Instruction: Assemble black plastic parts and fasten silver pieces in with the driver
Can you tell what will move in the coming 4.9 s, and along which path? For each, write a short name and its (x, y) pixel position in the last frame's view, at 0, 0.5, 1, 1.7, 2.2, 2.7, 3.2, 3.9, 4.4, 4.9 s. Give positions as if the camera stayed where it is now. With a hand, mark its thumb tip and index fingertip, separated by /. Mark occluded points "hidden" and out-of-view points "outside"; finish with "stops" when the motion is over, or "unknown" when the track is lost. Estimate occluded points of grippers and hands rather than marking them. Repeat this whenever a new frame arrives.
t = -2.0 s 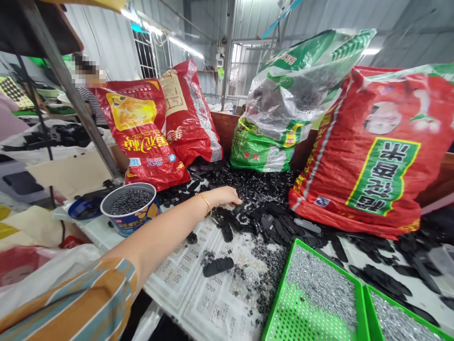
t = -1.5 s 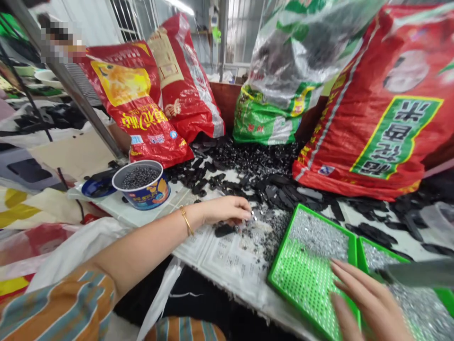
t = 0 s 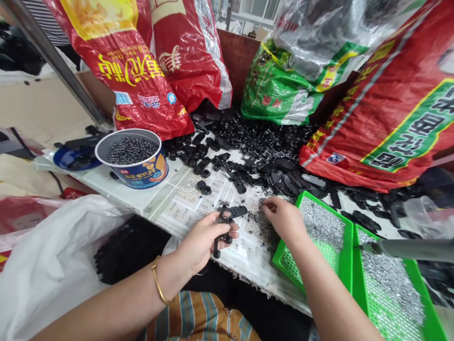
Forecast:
black plastic assembly with round knobs: (222, 233) (238, 230) (238, 238) (251, 231) (235, 244) (234, 247) (234, 249) stops
left hand: (231, 225)/(230, 217) (254, 228)/(250, 220) (254, 238)/(249, 228) (254, 250)/(258, 235) (239, 226)/(240, 227) (238, 233)/(238, 236) (239, 233)/(240, 233) (241, 238)/(239, 236) stops
right hand: (266, 208)/(264, 206) (258, 234)/(254, 229) (256, 240)/(254, 231) (256, 232)/(256, 234) (243, 245)/(243, 246) (246, 231)/(248, 241) (241, 230)/(246, 239) (242, 232)/(245, 241) (243, 239)/(245, 244) (243, 235)/(246, 240)

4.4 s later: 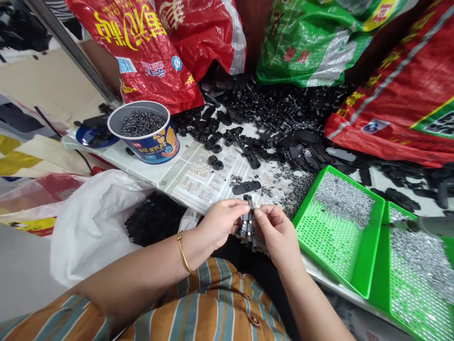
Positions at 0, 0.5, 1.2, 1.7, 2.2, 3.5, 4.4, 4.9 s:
black plastic assembly with round knobs: (248, 223) (248, 222) (239, 205) (246, 199) (248, 201) (248, 199) (275, 205) (277, 214)
left hand: (252, 208)/(251, 207) (253, 209)/(252, 207) (241, 195)/(240, 199) (252, 201)/(254, 197) (251, 203)/(251, 196) (255, 209)/(255, 202) (260, 211)/(263, 208) (247, 122)/(243, 119)
right hand: (256, 211)/(258, 216) (257, 207)/(259, 212) (280, 182)/(274, 180) (266, 198)/(262, 196) (256, 207)/(256, 208) (255, 207)/(255, 209) (270, 199)/(267, 193) unknown

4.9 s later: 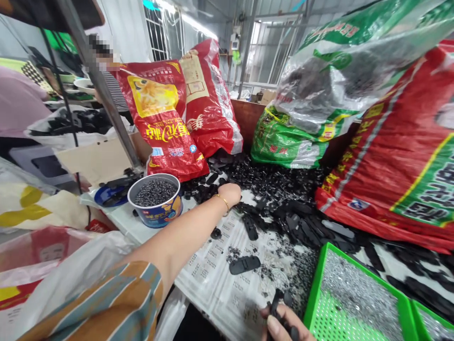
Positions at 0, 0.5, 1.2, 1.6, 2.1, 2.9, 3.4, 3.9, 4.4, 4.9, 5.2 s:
black plastic assembly with round knobs: (277, 314) (282, 330) (276, 328) (278, 333) outside (267, 332) (262, 337) (259, 331) (258, 335) (250, 324) (253, 322)
black plastic housing shell: hidden (232, 206) (261, 291) (254, 304) (244, 289) (244, 293) (240, 312) (240, 319) (242, 318) (239, 318) (243, 320)
left hand: (245, 191)/(241, 188) (239, 179)/(240, 178) (267, 280)/(259, 287) (260, 279)/(263, 285) (241, 269)/(246, 274) (243, 299)/(242, 275) (244, 293)/(250, 298) (246, 300)/(251, 299) (250, 304)/(252, 300) (246, 292)/(248, 299) (249, 293)/(251, 297)

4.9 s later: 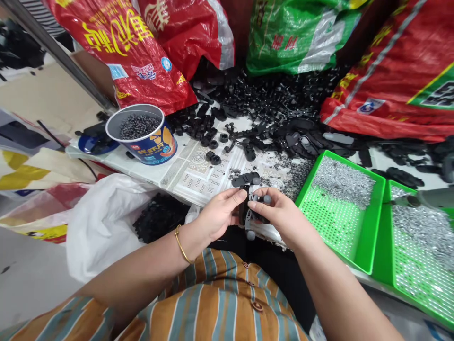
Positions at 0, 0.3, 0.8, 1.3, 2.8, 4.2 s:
black plastic assembly with round knobs: (253, 210) (255, 209) (254, 206) (254, 204) (242, 197) (235, 184)
flat black plastic cover plate: hidden hidden hidden hidden (306, 140) (241, 191)
left hand: (248, 191)/(250, 197) (251, 191)/(253, 196) (251, 189)/(255, 193) (249, 189)/(251, 196) (246, 196)/(241, 181) (236, 188)/(229, 171)
right hand: (249, 201)/(255, 197) (253, 201)/(257, 197) (251, 200)/(256, 197) (254, 199)/(258, 193) (307, 149)/(297, 145) (252, 194)/(257, 195)

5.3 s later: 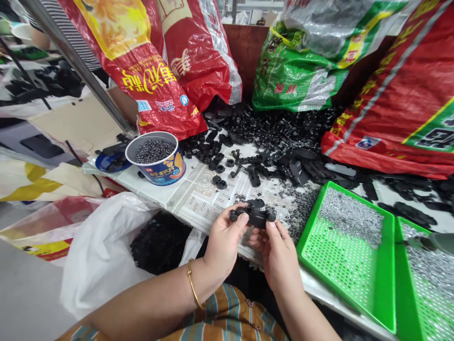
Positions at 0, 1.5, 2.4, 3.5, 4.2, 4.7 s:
black plastic assembly with round knobs: (253, 214) (264, 232) (263, 236) (286, 254) (287, 246) (282, 243)
flat black plastic cover plate: (255, 218) (265, 238) (263, 242) (286, 258) (288, 245) (283, 242)
grey electric screwdriver: (441, 253) (441, 253) (441, 253) (441, 253) outside outside
left hand: (246, 214)/(245, 207) (251, 236)/(252, 229) (255, 243)/(251, 241) (289, 260)/(278, 262) (295, 245)/(285, 246) (288, 241)/(284, 244)
right hand: (268, 220)/(262, 221) (278, 245)/(280, 238) (279, 248)/(279, 242) (403, 260)/(431, 239) outside outside/(444, 242)

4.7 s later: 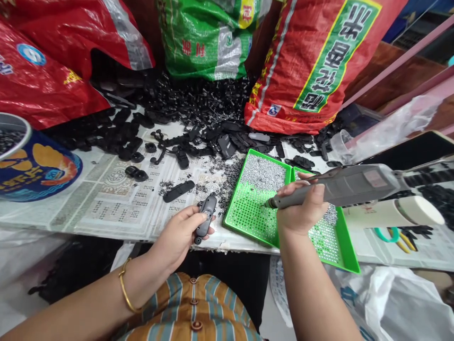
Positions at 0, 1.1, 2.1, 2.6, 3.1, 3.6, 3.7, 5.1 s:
grey electric screwdriver: (340, 188) (280, 198) (261, 200) (257, 201) (255, 202) (257, 202) (257, 203) (251, 229)
right hand: (319, 186)/(303, 178) (291, 192)/(256, 180) (279, 198)/(248, 183) (282, 196)/(249, 181) (280, 196)/(246, 180) (281, 198)/(247, 181) (280, 198)/(246, 181) (299, 232)/(255, 194)

